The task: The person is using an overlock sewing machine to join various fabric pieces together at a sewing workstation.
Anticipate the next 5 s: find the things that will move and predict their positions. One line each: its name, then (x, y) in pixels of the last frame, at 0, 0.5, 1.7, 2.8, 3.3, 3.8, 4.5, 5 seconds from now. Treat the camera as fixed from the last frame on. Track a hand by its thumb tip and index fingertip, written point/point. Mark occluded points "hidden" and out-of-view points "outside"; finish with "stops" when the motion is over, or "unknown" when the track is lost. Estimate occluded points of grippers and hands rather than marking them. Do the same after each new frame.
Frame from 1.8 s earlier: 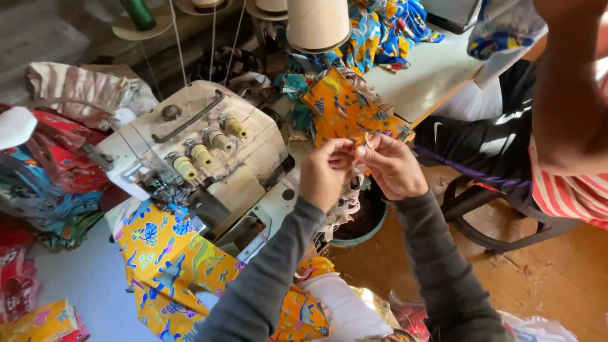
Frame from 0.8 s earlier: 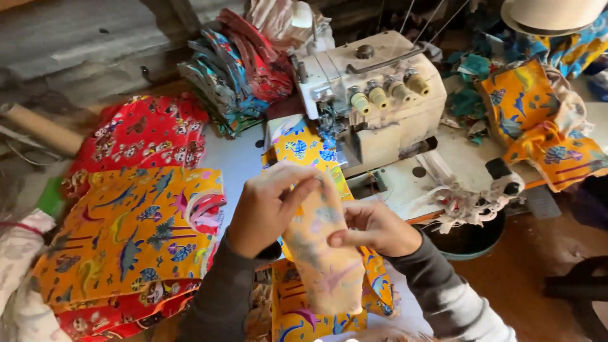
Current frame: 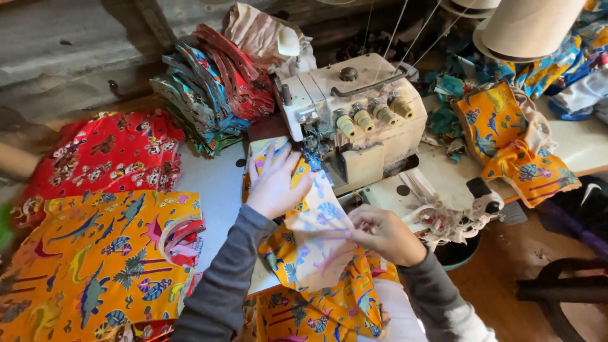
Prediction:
orange dinosaur-print shirt body: (318, 271) (320, 259) (294, 239) (310, 244) (319, 239) (335, 258) (249, 275) (159, 282)
orange dinosaur-print sleeve piece: (318, 230) (299, 208) (290, 179) (287, 160) (284, 203) hidden hidden hidden
left hand: (311, 174)/(300, 156) (275, 139)/(275, 128) (267, 206)/(281, 199) (317, 181)/(315, 176) (331, 218)/(334, 207) (342, 326)/(335, 325) outside unknown
right hand: (346, 229)/(348, 235) (331, 212)/(329, 211) (327, 232)/(329, 222) (307, 209)/(309, 212) (331, 192)/(313, 194) (324, 218)/(312, 210) (398, 219)/(411, 230) (403, 318)/(400, 307)

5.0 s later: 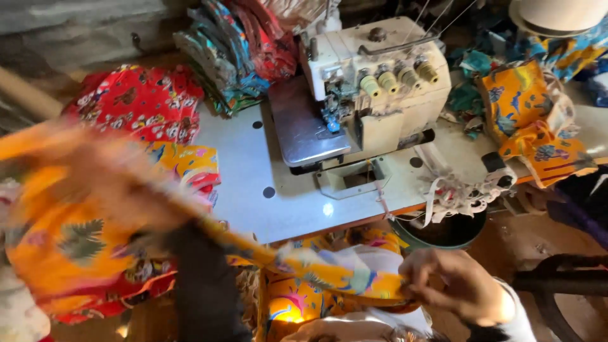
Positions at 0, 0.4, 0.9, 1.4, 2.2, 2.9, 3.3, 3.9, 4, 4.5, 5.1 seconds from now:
orange dinosaur-print shirt body: (181, 223) (320, 213) (319, 199) (312, 197) (314, 190) (317, 196) (307, 190) stops
orange dinosaur-print sleeve piece: (546, 152) (546, 152) (546, 152) (546, 152) (546, 152) (546, 152) (542, 153) (449, 152) (421, 160) (343, 186) (358, 186)
right hand: (410, 271)/(409, 261) (399, 264)/(406, 266) (352, 168)/(357, 164) (348, 203)/(354, 201) (356, 197)/(352, 180) (470, 186)/(464, 182) (572, 124)/(575, 137) (498, 111)/(475, 121) (460, 133)/(446, 136) (405, 158)/(403, 160) (361, 189)/(356, 184)

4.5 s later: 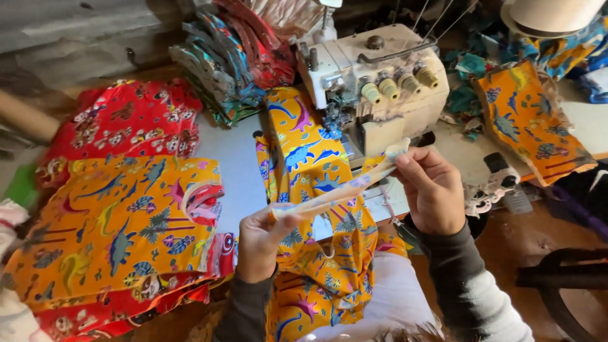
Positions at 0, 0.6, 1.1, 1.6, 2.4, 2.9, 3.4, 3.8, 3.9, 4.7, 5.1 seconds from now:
orange dinosaur-print shirt body: (318, 223) (318, 223) (318, 223) (318, 223) (318, 223) (303, 219) (306, 207) (310, 195) (300, 200) (305, 190) (329, 199)
orange dinosaur-print sleeve piece: (342, 190) (357, 189) (324, 231) (318, 232) (315, 204) (328, 196) (324, 178) (308, 150) (304, 146) (302, 132) (313, 134)
left hand: (292, 218)/(301, 217) (269, 208)/(292, 208) (305, 210)/(311, 204) (310, 216)/(299, 187) (315, 153)/(322, 149) (327, 138)/(314, 121) (309, 116)/(301, 103) (282, 215)/(268, 216) (240, 201)/(232, 199) (292, 155)/(289, 151) (349, 157)/(347, 157)
right hand: (402, 159)/(400, 162) (360, 192)/(355, 187) (341, 229)/(332, 216) (326, 231)/(333, 215) (336, 216)/(337, 206) (356, 204)/(358, 201) (356, 194)/(357, 197) (354, 189)/(358, 198) (350, 193)/(364, 201) (341, 183)/(342, 178) (342, 189)/(344, 188)

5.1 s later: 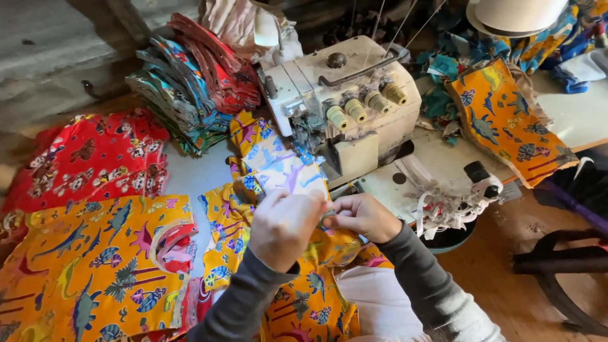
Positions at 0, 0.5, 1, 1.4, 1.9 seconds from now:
orange dinosaur-print shirt body: (309, 242) (301, 238) (302, 236) (298, 245) (292, 217)
orange dinosaur-print sleeve piece: (283, 173) (276, 159) (273, 155) (266, 151) (301, 198)
left hand: (323, 200)/(321, 199) (318, 200)/(308, 184) (319, 190)/(317, 184) (313, 182)/(308, 175) (353, 245)/(344, 228)
right hand: (324, 222)/(327, 220) (325, 220)/(325, 221) (322, 218)/(321, 217) (297, 227)/(287, 220) (355, 178)/(342, 186)

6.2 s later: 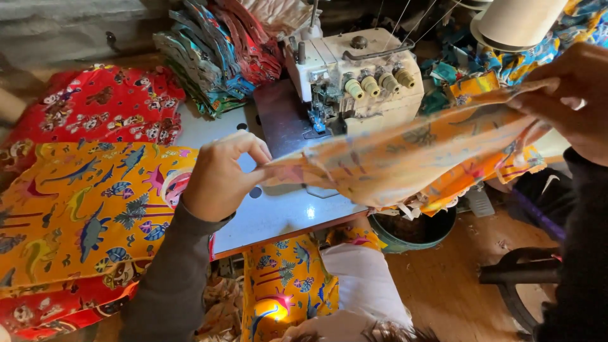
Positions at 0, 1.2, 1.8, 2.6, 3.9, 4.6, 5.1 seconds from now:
orange dinosaur-print shirt body: (418, 157) (315, 205) (311, 207) (308, 201) (316, 185) (320, 186) (322, 188)
left hand: (280, 168)/(263, 168) (255, 167)/(241, 132) (248, 146)/(242, 122) (204, 227)/(217, 209) (321, 146)/(313, 126) (307, 152)/(312, 140) (309, 191)/(310, 183)
right hand: (515, 92)/(517, 99) (346, 183)/(343, 175) (343, 190)/(346, 185) (376, 154)/(365, 149) (345, 188)/(338, 186) (343, 181)/(337, 178) (347, 180)/(343, 180)

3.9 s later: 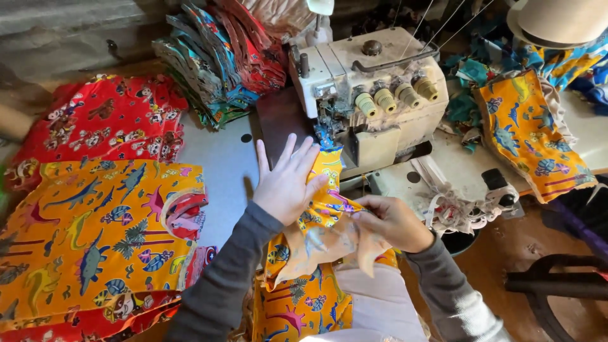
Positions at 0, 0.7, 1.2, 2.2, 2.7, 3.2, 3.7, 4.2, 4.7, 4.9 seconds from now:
orange dinosaur-print shirt body: (323, 214) (327, 218) (329, 219) (332, 220) (334, 223) (330, 220) (340, 217) (320, 208) (318, 216) (317, 215)
left hand: (328, 174)/(319, 148) (311, 182)/(317, 168) (314, 222)/(315, 216) (310, 217)/(311, 219) (327, 182)/(334, 175) (322, 149)/(317, 138) (334, 167)/(324, 136) (272, 183)/(252, 175) (275, 230)/(280, 215) (303, 259)/(296, 247)
right hand: (355, 217)/(347, 214) (353, 210)/(346, 205) (357, 209)/(352, 207) (357, 210)/(354, 209) (352, 210)/(351, 209) (349, 206)/(346, 208) (352, 197)/(348, 196) (354, 192)/(352, 193) (367, 255)/(363, 249) (370, 260)/(368, 259)

